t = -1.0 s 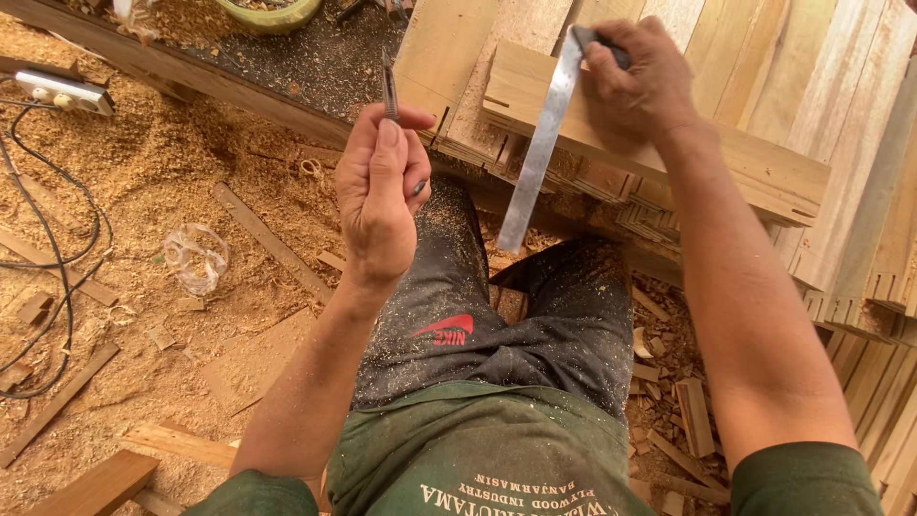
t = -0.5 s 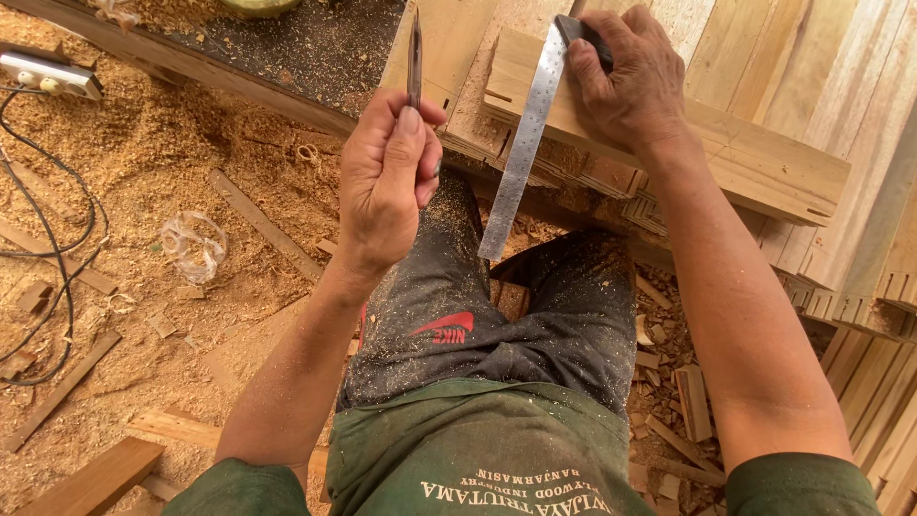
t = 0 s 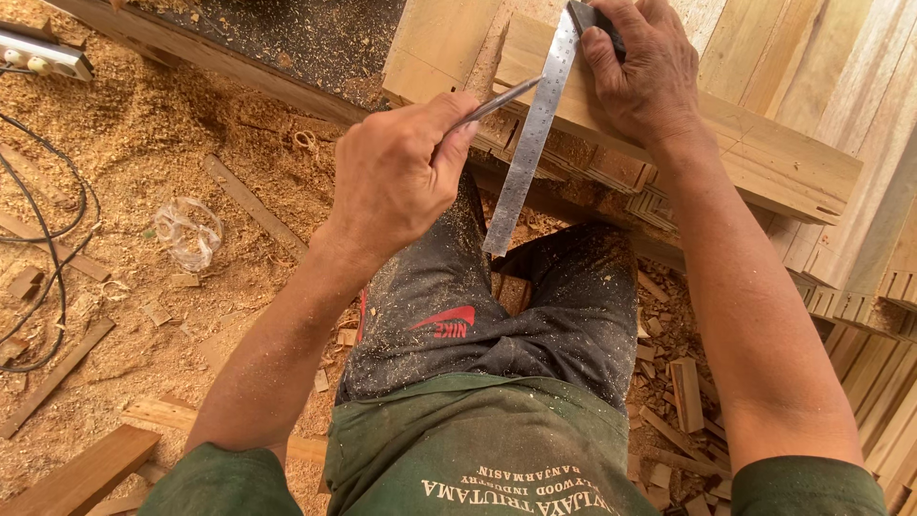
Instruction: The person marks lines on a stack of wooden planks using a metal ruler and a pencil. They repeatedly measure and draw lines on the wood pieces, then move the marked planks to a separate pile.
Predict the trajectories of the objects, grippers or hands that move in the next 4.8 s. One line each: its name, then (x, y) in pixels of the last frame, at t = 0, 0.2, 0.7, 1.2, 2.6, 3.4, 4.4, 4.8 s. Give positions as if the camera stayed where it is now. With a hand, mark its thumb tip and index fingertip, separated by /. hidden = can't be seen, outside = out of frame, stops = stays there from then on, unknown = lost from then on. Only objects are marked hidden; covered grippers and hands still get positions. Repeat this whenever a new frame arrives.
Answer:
metal try square with black handle: (534, 126) (535, 130) (536, 131) (536, 132) (577, 129) (724, 387) (732, 223) (715, 217)
gray marking pen: (487, 106) (480, 104) (510, 103) hidden (445, 118) (672, 330) (726, 332) (794, 371)
left hand: (468, 122)/(469, 117) (472, 118)/(460, 116) (482, 123)/(477, 109) (499, 132)/(490, 122) (442, 130)/(428, 125) (657, 320)/(668, 314) (788, 111)/(757, 121) (758, 158)/(780, 118)
right hand: (591, 35)/(590, 6) (589, 38)/(590, 6) (591, 39)/(595, 6) (595, 41)/(594, 7) (658, 47)/(661, 39) (671, 303)/(630, 247) (717, 319)/(682, 283) (779, 388)/(780, 350)

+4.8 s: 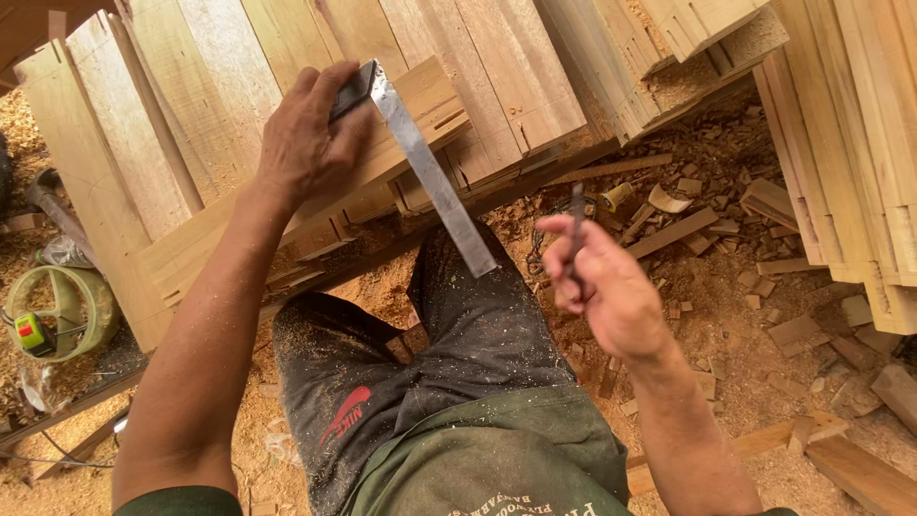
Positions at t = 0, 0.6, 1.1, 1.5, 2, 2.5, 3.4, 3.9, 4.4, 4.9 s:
metal try square with black handle: (427, 165) (436, 160) (436, 162) (437, 161) (436, 161) (436, 163) (436, 163) (429, 163) (420, 157) (422, 202)
gray marking pen: (576, 229) (572, 149) (528, 115) (504, 119) (492, 119) (474, 106) (468, 115) (534, 194) (551, 266) hidden
left hand: (371, 119)/(357, 70) (401, 178)/(373, 61) (403, 179)/(374, 63) (404, 178)/(373, 64) (402, 177)/(374, 65) (403, 178)/(376, 66) (403, 180)/(373, 68) (397, 170)/(368, 65) (389, 160)/(358, 64) (354, 173)/(360, 128)
right hand: (572, 262)/(543, 227) (554, 161)/(540, 130) (510, 112)/(493, 115) (486, 116)/(473, 107) (478, 117)/(463, 107) (461, 101)/(446, 95) (441, 104)/(474, 146) (527, 175)/(505, 198) (520, 258)/(491, 254) (448, 270)/(463, 261)

